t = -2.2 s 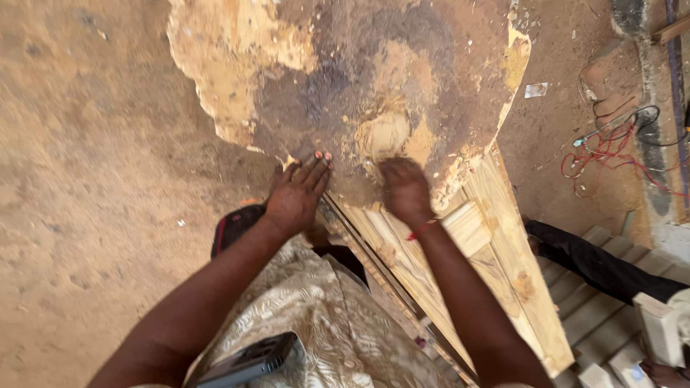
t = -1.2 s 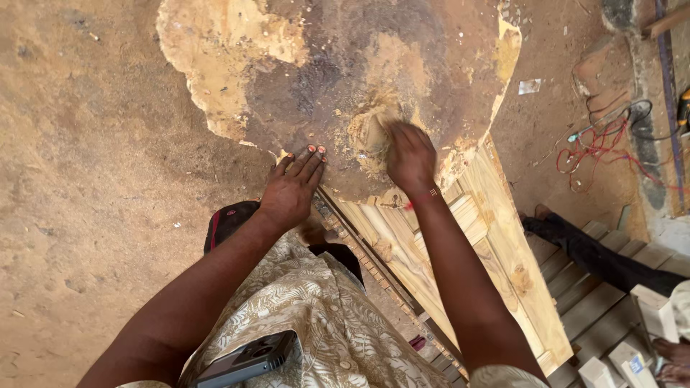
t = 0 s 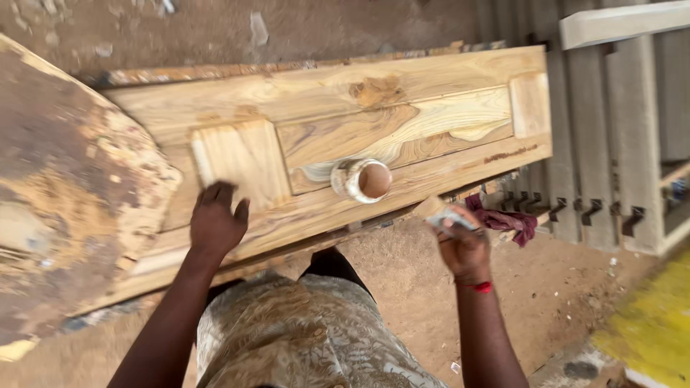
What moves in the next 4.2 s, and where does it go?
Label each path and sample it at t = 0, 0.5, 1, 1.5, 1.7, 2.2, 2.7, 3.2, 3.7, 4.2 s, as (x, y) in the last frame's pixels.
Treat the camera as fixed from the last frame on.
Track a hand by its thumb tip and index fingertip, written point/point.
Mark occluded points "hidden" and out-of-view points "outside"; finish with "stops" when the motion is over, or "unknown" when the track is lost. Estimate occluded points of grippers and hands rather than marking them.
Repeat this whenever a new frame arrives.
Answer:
small flat putty scraper: (443, 214) (427, 120) (449, 110) (415, 121) (409, 124) (409, 127) (437, 129) (408, 152) (413, 154) (405, 164)
left hand: (244, 199)/(233, 184) (274, 160)/(249, 153) (279, 164)/(256, 157) (278, 170)/(256, 162) (279, 171)/(257, 163) (279, 175)/(257, 166) (277, 175)/(256, 165) stops
right hand: (447, 222)/(448, 207) (428, 124)/(427, 112) (456, 113)/(455, 100) (426, 125)/(412, 116) (420, 126)/(406, 123) (415, 128)/(404, 126) (438, 132)/(427, 125) (420, 163)/(404, 154) (427, 162)/(416, 155) (417, 172)/(406, 162)

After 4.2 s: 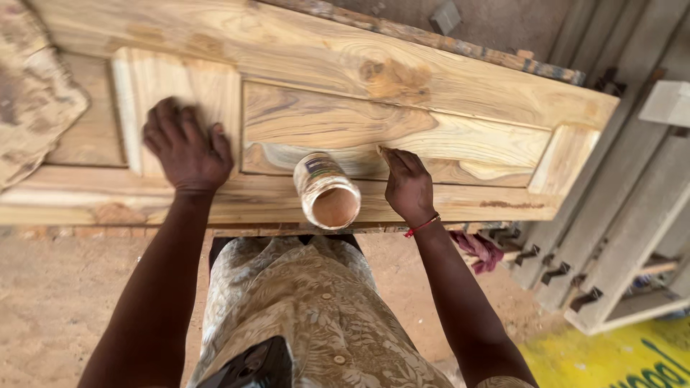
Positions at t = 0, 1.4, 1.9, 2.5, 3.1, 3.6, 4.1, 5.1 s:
small flat putty scraper: (384, 153) (248, 125) (282, 145) (333, 155) (381, 153) (400, 164) (370, 143) (262, 115)
left hand: (215, 125)/(189, 111) (127, 133)/(90, 115) (138, 129)/(101, 108) (144, 134)/(110, 112) (149, 142)/(114, 121) (150, 141)/(115, 119) (150, 143)/(117, 123) (146, 137)/(111, 117)
right hand: (395, 167)/(385, 152) (268, 146)/(252, 127) (297, 167)/(284, 148) (347, 171)/(334, 157) (396, 172)/(384, 153) (409, 180)/(399, 167) (379, 152)/(374, 134) (283, 132)/(254, 116)

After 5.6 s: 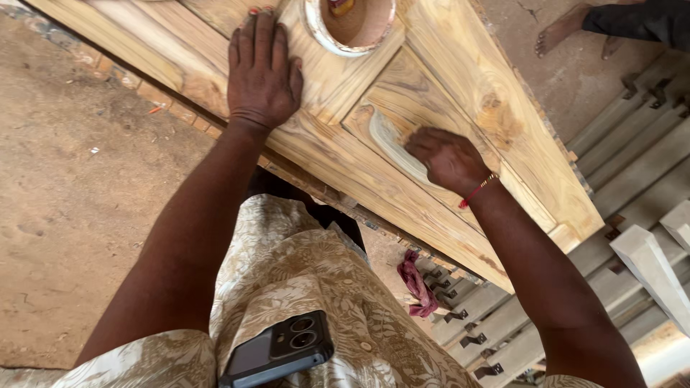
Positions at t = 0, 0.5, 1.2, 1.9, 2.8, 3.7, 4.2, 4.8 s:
small flat putty scraper: (411, 140) (461, 190) (469, 193) (487, 181) (489, 186) (502, 174) (492, 192) (480, 205)
left hand: (294, 59)/(276, 23) (293, 63)/(273, 27) (385, 147)/(391, 136) (416, 142)/(419, 125) (421, 144)/(424, 127) (417, 145)/(421, 127) (415, 141)/(418, 125) (412, 139)/(417, 120)
right hand: (433, 155)/(410, 144) (473, 206)/(462, 194) (475, 198)/(477, 190) (489, 194)/(491, 178) (486, 193)/(489, 177) (504, 188)/(502, 170) (494, 205)/(493, 186) (475, 216)/(475, 198)

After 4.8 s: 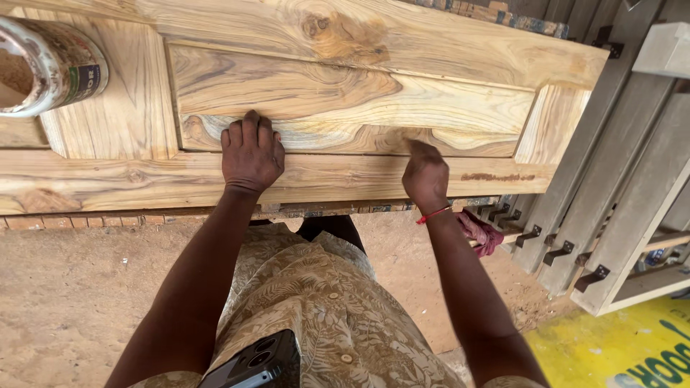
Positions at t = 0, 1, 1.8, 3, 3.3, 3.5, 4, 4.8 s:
small flat putty scraper: (413, 144) (402, 143) (493, 122) (514, 64) (482, 79) (511, 69) (553, 66) (515, 67)
left hand: (276, 136)/(263, 116) (269, 131)/(256, 115) (305, 131)/(302, 127) (387, 125)/(381, 112) stops
right hand: (414, 159)/(403, 141) (405, 143)/(406, 138) (500, 128)/(502, 114) (517, 68)/(518, 53) (482, 89)/(477, 73) (512, 77)/(511, 64) (553, 68)/(554, 51) (525, 80)/(517, 61)

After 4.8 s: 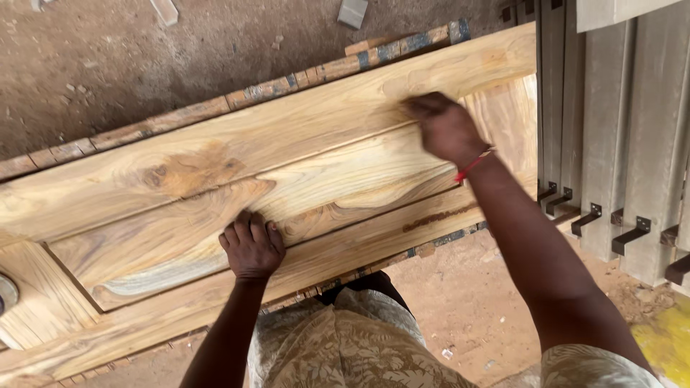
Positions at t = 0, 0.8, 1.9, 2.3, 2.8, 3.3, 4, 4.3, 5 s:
small flat putty scraper: (409, 107) (405, 92) (477, 83) (515, 119) (508, 235) (490, 205) (493, 205) (443, 211) (359, 261)
right hand: (429, 115)/(406, 100) (413, 98)/(404, 78) (473, 89)/(461, 79) (510, 129)/(505, 113) (511, 238)/(511, 224) (489, 208)/(490, 192) (500, 207)/(486, 195) (461, 223)/(442, 211) (377, 275)/(358, 258)

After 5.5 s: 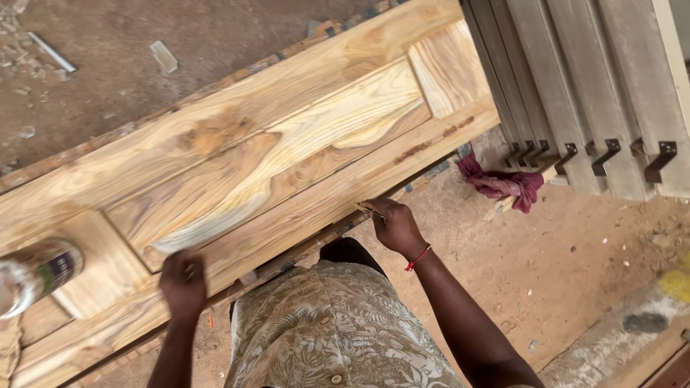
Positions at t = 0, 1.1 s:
small flat putty scraper: (369, 210) (335, 247)
open white plastic jar with dark label: (36, 275) (54, 213)
left hand: (201, 255)/(198, 255) (100, 219)/(42, 203)
right hand: (372, 212)/(361, 201) (334, 249)/(332, 235)

